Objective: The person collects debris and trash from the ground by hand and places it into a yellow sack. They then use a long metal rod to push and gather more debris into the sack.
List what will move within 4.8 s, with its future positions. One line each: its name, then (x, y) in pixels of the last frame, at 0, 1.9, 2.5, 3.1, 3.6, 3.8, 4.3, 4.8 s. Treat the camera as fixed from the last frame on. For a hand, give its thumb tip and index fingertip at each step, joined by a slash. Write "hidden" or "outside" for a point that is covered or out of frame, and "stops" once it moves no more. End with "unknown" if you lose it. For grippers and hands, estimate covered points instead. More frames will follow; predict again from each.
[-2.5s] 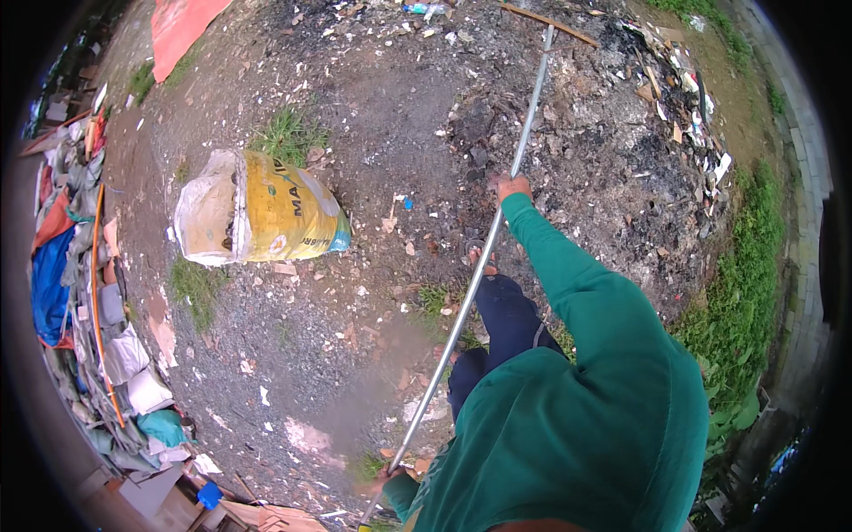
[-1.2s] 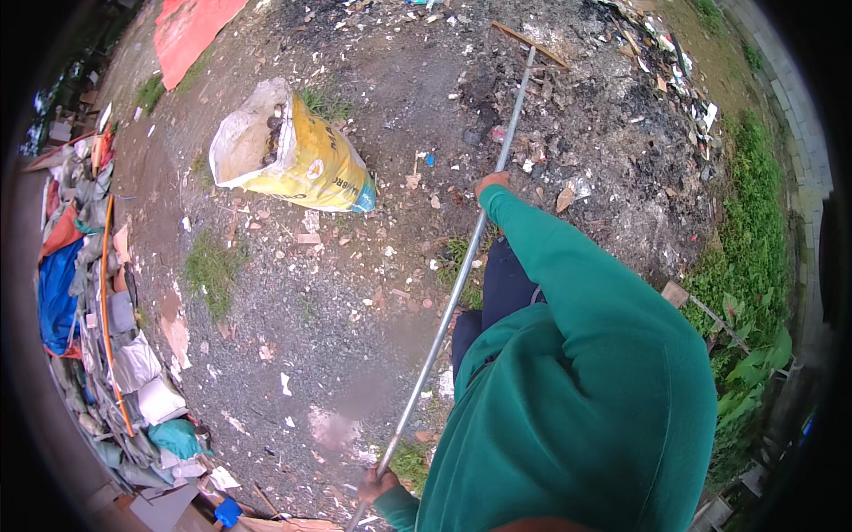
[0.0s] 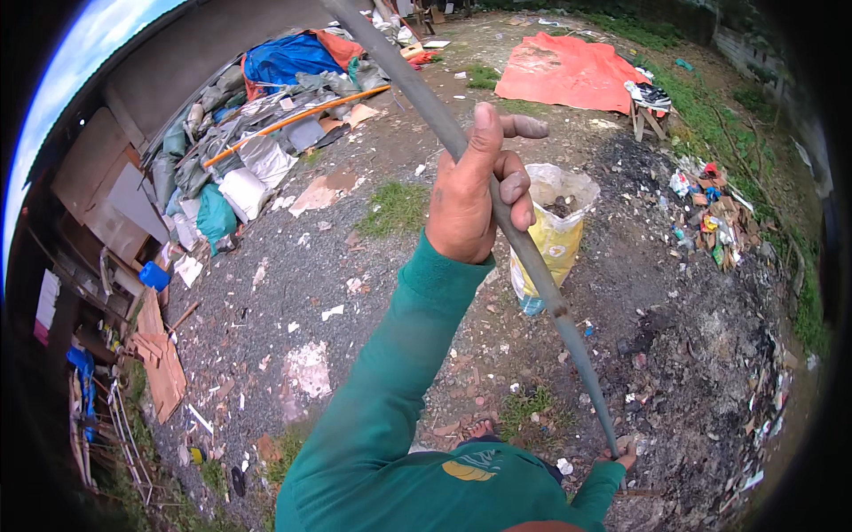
right hand: (636, 445)/(624, 450) outside (294, 465)/(298, 458) (300, 529)/(301, 525) outside outside outside (307, 506)/(306, 499)

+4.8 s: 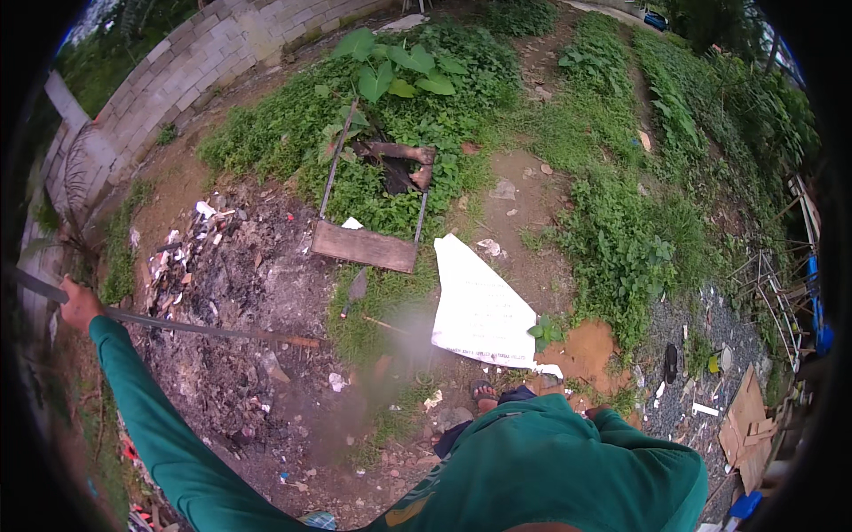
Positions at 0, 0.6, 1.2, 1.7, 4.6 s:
long metal rake with wooden crosshead: (153, 322) (144, 332) (152, 325) (198, 325) (343, 180)
left hand: (67, 273)/(76, 285) (65, 298)/(79, 306) (69, 290)/(70, 299) (80, 261)/(93, 268) (342, 411)/(339, 425)
right hand: (580, 412)/(580, 419) (560, 360)/(562, 361) (565, 367)/(567, 370) (566, 365)/(569, 367) (440, 183)/(450, 174)

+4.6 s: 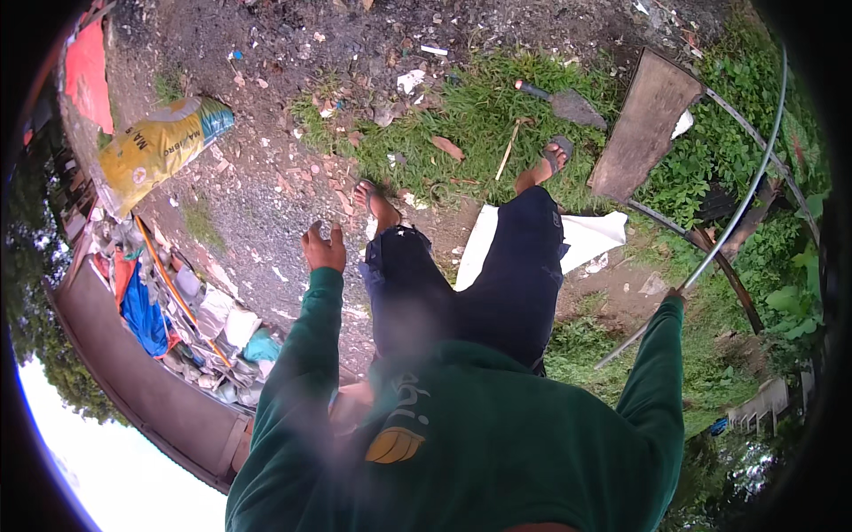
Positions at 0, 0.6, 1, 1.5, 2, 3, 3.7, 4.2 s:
long metal rake with wooden crosshead: (752, 190) (529, 140) stops
handful of debris with a curled scrap: hidden (445, 188) (466, 185) (438, 146) (419, 91) (313, 126) (73, 238) (119, 186)
left hand: (332, 216)/(312, 211) (399, 237)/(391, 227) (399, 238)/(392, 231) (401, 234)/(397, 230) (405, 233)/(405, 232) (324, 264)/(323, 264) (324, 336)/(331, 341) (265, 302)/(272, 305)
right hand: (676, 289)/(679, 303) (450, 190)/(459, 175) (450, 200)/(459, 184) (444, 155)/(450, 143) (432, 82)/(426, 59) (316, 116)/(316, 92) (68, 246)/(58, 237) (115, 165)/(115, 152)

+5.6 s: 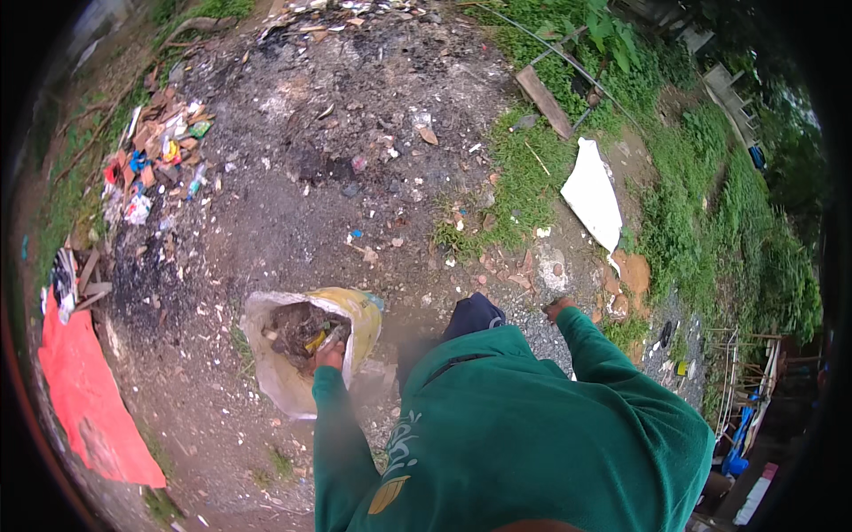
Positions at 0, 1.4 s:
left hand: (339, 345)/(334, 340) (430, 302)/(420, 294)
right hand: (543, 309)/(551, 313) (537, 418)/(535, 424)

